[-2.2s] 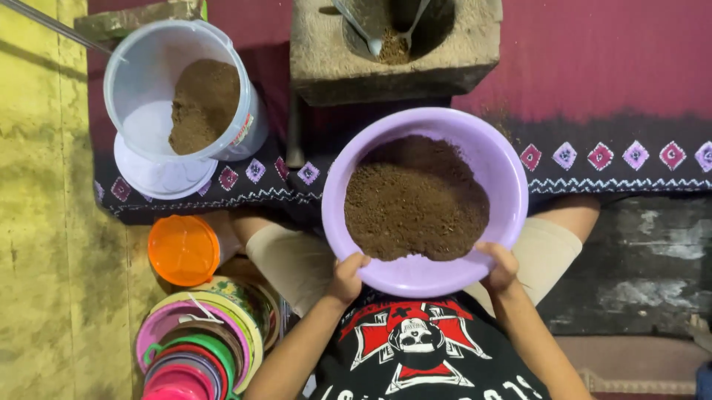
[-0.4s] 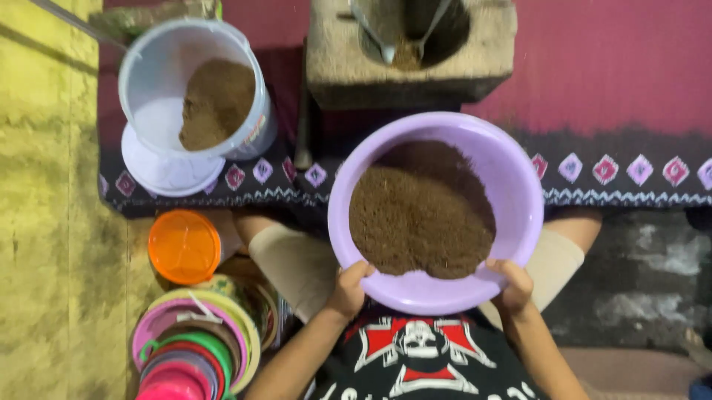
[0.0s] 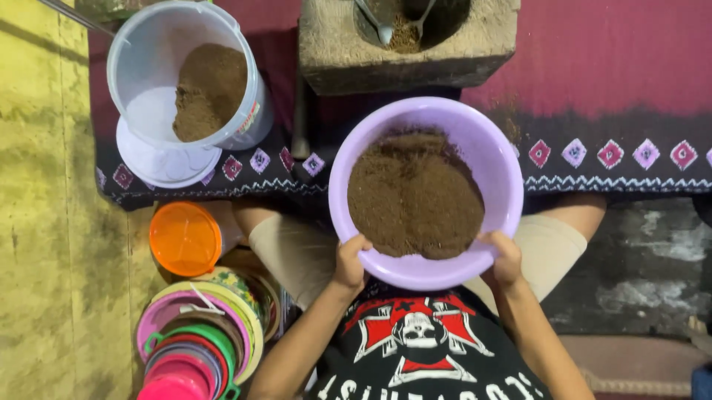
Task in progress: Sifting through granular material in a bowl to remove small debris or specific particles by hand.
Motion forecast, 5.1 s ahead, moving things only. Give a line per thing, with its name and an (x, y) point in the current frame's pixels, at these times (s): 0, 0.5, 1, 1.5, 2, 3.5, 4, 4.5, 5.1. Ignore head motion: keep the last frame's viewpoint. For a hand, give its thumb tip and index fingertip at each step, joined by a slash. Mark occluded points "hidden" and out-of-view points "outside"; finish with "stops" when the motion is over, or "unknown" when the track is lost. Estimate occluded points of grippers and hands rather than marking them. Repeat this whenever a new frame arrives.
left hand: (374, 251)/(370, 245) (372, 248)/(369, 245) (376, 255)/(374, 255) (375, 257)/(373, 259) (377, 261)/(374, 262) (393, 267)/(388, 262) (383, 264)/(378, 257) (376, 262)/(377, 258) (380, 259)/(375, 251)
right hand: (479, 241)/(484, 243) (483, 242)/(483, 234) (484, 251)/(483, 237) (488, 252)/(483, 225) (484, 254)/(483, 239) (410, 217)/(405, 207) (425, 221)/(428, 223) (463, 217)/(465, 216) (426, 240)/(418, 240)

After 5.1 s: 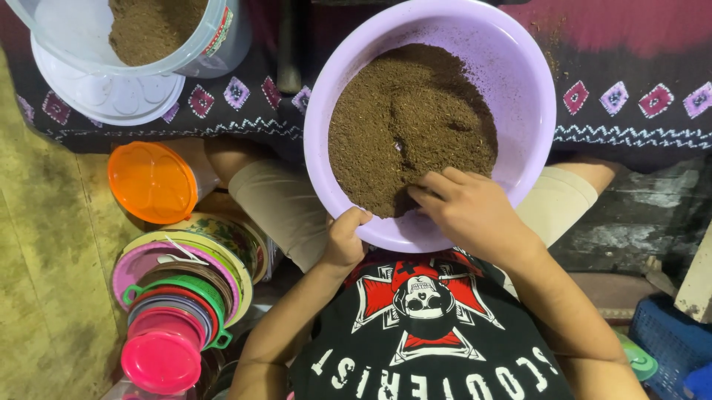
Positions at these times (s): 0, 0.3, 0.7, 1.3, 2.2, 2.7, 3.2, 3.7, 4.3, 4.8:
left hand: (372, 217)/(366, 208) (379, 219)/(369, 208) (371, 215)/(363, 203) (368, 214)/(360, 201) (370, 219)/(362, 201) (371, 217)/(363, 201) (372, 216)/(362, 199) (370, 213)/(358, 196) (366, 210)/(355, 193) (366, 210)/(354, 191)
right hand: (430, 198)/(421, 197) (417, 196)/(419, 200) (455, 163)/(453, 164) (454, 161)/(465, 160) (447, 166)/(451, 174) (414, 171)/(413, 166) (430, 183)/(430, 185) (453, 164)/(457, 168) (443, 167)/(449, 173) (443, 170)/(449, 171)

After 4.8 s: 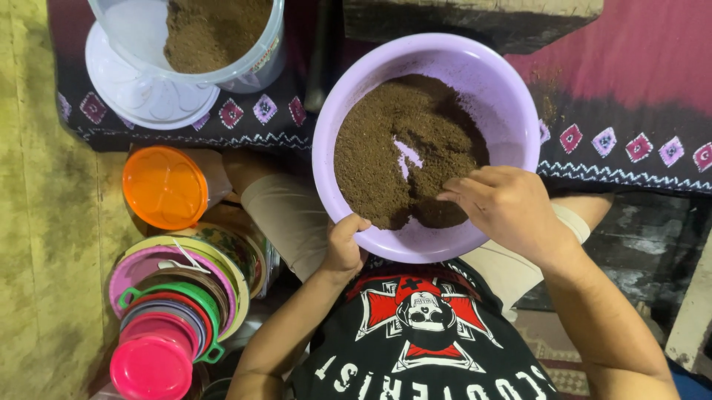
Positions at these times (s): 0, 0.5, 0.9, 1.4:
purple plastic bowl of brown grounds: (426, 148) (414, 150) stops
left hand: (372, 225)/(361, 207) (353, 221)/(357, 220) (347, 217)/(350, 216) (345, 216)/(349, 212)
right hand: (451, 190)/(456, 192) outside outside outside

